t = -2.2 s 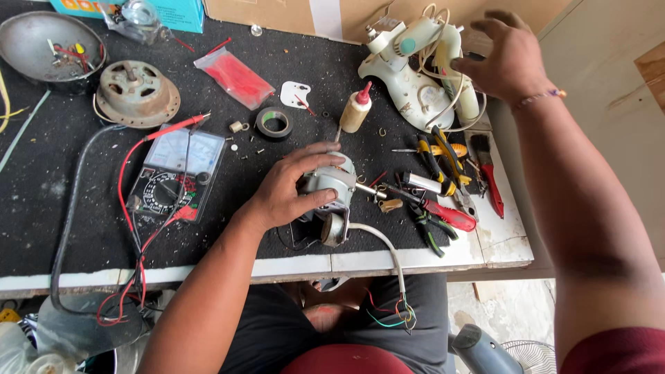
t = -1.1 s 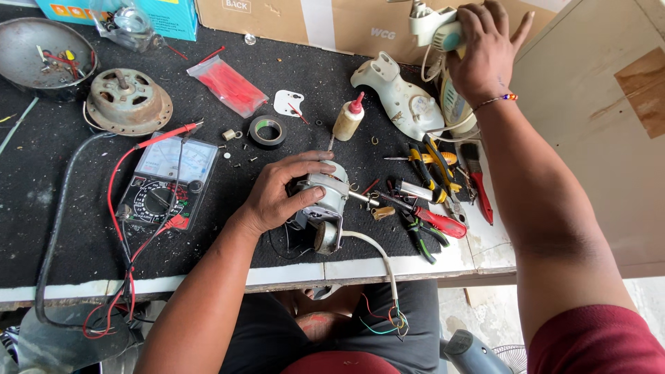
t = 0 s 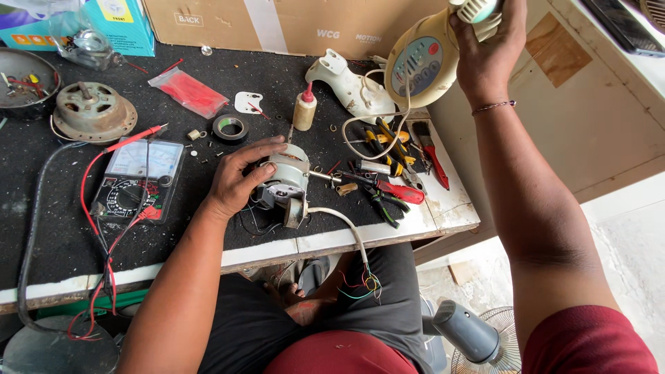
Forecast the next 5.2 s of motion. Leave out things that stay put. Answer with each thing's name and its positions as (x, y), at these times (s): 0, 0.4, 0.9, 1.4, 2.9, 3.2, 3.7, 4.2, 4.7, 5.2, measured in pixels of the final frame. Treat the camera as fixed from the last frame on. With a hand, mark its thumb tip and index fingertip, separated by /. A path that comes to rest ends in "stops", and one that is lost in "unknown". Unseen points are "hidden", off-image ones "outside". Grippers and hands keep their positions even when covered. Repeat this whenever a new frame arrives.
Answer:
cream plastic fan base housing: (434, 50) (440, 65) (407, 132) (367, 162) (345, 155) (321, 202) (339, 243) (349, 270) (353, 271) (359, 277)
cream power cord: (379, 154) (379, 154) (379, 154) (379, 154) (350, 140) (377, 150) (408, 231) (407, 279) (408, 269) (402, 258)
left hand: (272, 167)/(284, 149) (270, 166)/(283, 149) (303, 152)/(304, 136) (328, 161)/(328, 138) (214, 97)/(265, 83) (270, 95)/(310, 91) (296, 144)/(328, 161) (335, 186)/(350, 189) (331, 230)/(325, 198) (333, 240)/(301, 196)
right hand: (457, 17)/outside (452, 42)/(472, 4) (402, 132)/(418, 97) (381, 198)/(434, 128) (384, 198)/(395, 191) (413, 171)/(420, 170) (407, 201)/(412, 180) (381, 276)/(381, 256) (393, 259)/(387, 238) (393, 247)/(387, 229)

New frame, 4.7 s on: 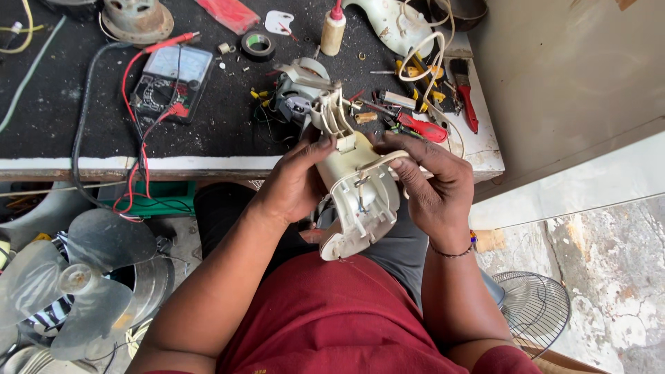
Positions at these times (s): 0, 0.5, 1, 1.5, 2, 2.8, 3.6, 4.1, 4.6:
cream plastic fan base housing: (355, 185) (359, 188) (356, 190) (355, 190) (353, 190) (357, 191) (367, 189) stops
cream power cord: (395, 156) (393, 149) (390, 149) (391, 146) (386, 145) (406, 136) (410, 137) (423, 154) (429, 155)
left hand: (335, 134)/(338, 111) (335, 141)/(312, 102) (370, 167)/(324, 105) (360, 156)/(316, 107) (360, 149)/(324, 106) (356, 142)/(325, 106) (361, 160)/(347, 121) (356, 163)/(344, 127) (354, 162)/(336, 129)
right hand: (386, 156)/(384, 138) (389, 148)/(387, 132) (381, 149)/(381, 132) (382, 157)/(388, 128) (388, 157)/(396, 173) (394, 162)/(396, 136) (387, 171)/(384, 149) (386, 174)/(383, 162) (390, 170)/(391, 161)

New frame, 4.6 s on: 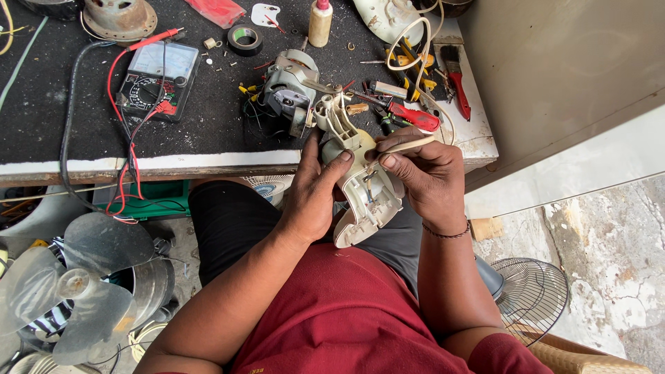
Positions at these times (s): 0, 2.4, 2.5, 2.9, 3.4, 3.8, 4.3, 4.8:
cream plastic fan base housing: (364, 179) hidden (315, 43) (322, 49) (328, 72) (335, 74) stops
cream power cord: (418, 141) (397, 47) stops
red-handled screwdriver: (408, 114) (408, 114) (408, 114) (406, 112) (408, 114) (425, 109) (439, 71) (386, 49)
right hand: (380, 158)/(381, 150) (418, 113)/(425, 104) (415, 115)/(421, 107) (413, 124)/(415, 115) (415, 119)/(414, 107) (436, 118)/(446, 104) (454, 80)/(471, 70) (395, 58)/(404, 47)

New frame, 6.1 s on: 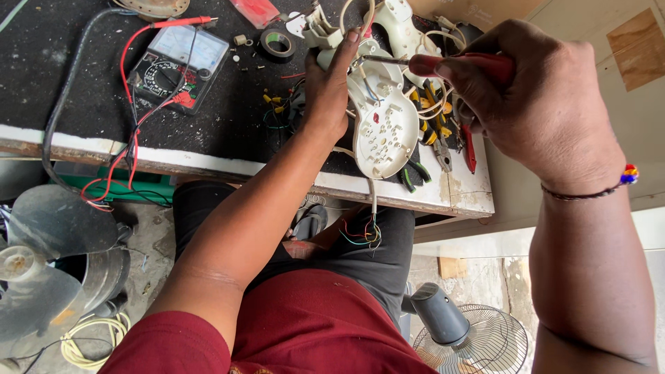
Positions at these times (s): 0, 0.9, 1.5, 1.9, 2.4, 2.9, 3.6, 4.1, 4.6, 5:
red-handled screwdriver: (442, 66) (444, 72) (431, 63) (427, 66) (422, 66) (427, 59) (425, 78) (424, 80) (424, 82) (414, 89)
right hand: (446, 66)/(474, 68) (461, 94)/(464, 84) (439, 80)/(445, 60) (441, 73)/(446, 61) (427, 68)/(444, 63) (438, 67)/(450, 58) (444, 94)/(425, 68) (439, 97)/(431, 69) (430, 95)/(425, 77) (405, 89)/(427, 116)

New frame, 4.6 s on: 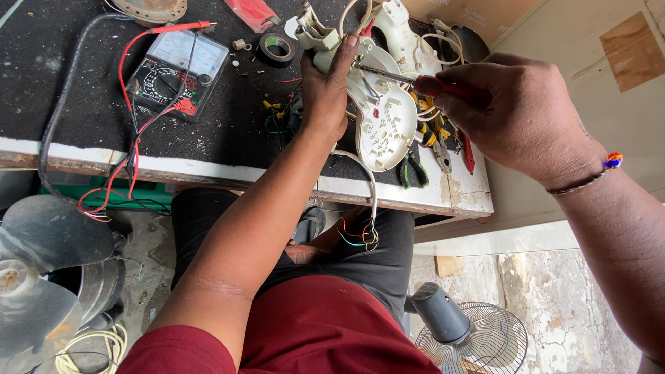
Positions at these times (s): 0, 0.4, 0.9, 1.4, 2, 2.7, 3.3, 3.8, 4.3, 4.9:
cream power cord: (426, 110) (426, 110) (426, 110) (426, 110) (426, 110) (426, 110) outside outside outside outside
red-handled screwdriver: (434, 86) (426, 93) (418, 81) (411, 77) (468, 78) (439, 143) (453, 136) stops
left hand: (349, 40)/(329, 32) (350, 41)/(334, 37) (347, 39)/(331, 35) (346, 38)/(330, 32) (348, 39)/(331, 38) (348, 40)/(330, 29) (334, 46)/(322, 37) (334, 43)/(325, 36) stops
right hand: (437, 98)/(432, 80) (414, 93)/(435, 119) (414, 90)/(422, 74) (444, 90)/(416, 71) (456, 78)/(461, 63) (447, 127)/(447, 114) (344, 40)/(355, 42) (361, 33)/(360, 33) (339, 32)/(344, 38) (340, 30)/(336, 33)

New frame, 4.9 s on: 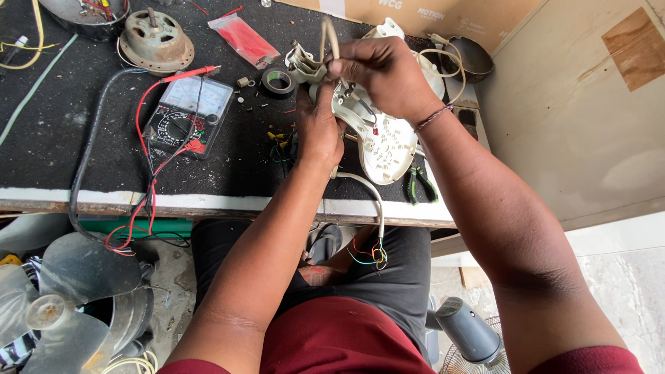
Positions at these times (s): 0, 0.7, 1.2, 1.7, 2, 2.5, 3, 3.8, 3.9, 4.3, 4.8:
cream plastic fan base housing: (374, 125) (381, 128) (379, 116) (379, 106) (395, 90) (455, 91) (493, 78) (462, 92) (461, 93) (463, 92) (492, 94)
cream power cord: (330, 33) (314, 38) (344, 37) (455, 53) (455, 53) (402, 116) (328, 121) (332, 129) (336, 127) (353, 89) (376, 122)
left hand: (332, 77)/(319, 65) (359, 89)/(348, 78) (341, 86)/(331, 76) (331, 76)/(351, 65) (347, 83)/(347, 54) (360, 62)/(372, 53) (303, 112)/(312, 103) (308, 144)/(317, 131) (313, 141)/(323, 131) (308, 107)/(329, 93) (296, 93)/(330, 106)
right hand: (328, 68)/(325, 70) (311, 10)/(305, 23) (420, 34)/(402, 20) (360, 132)/(369, 61) (388, 124)/(397, 44) (465, 131)/(445, 45) (468, 71)/(499, 48) (444, 77)/(465, 42) (436, 79)/(459, 40) (438, 81)/(463, 35) (387, 128)/(373, 120)

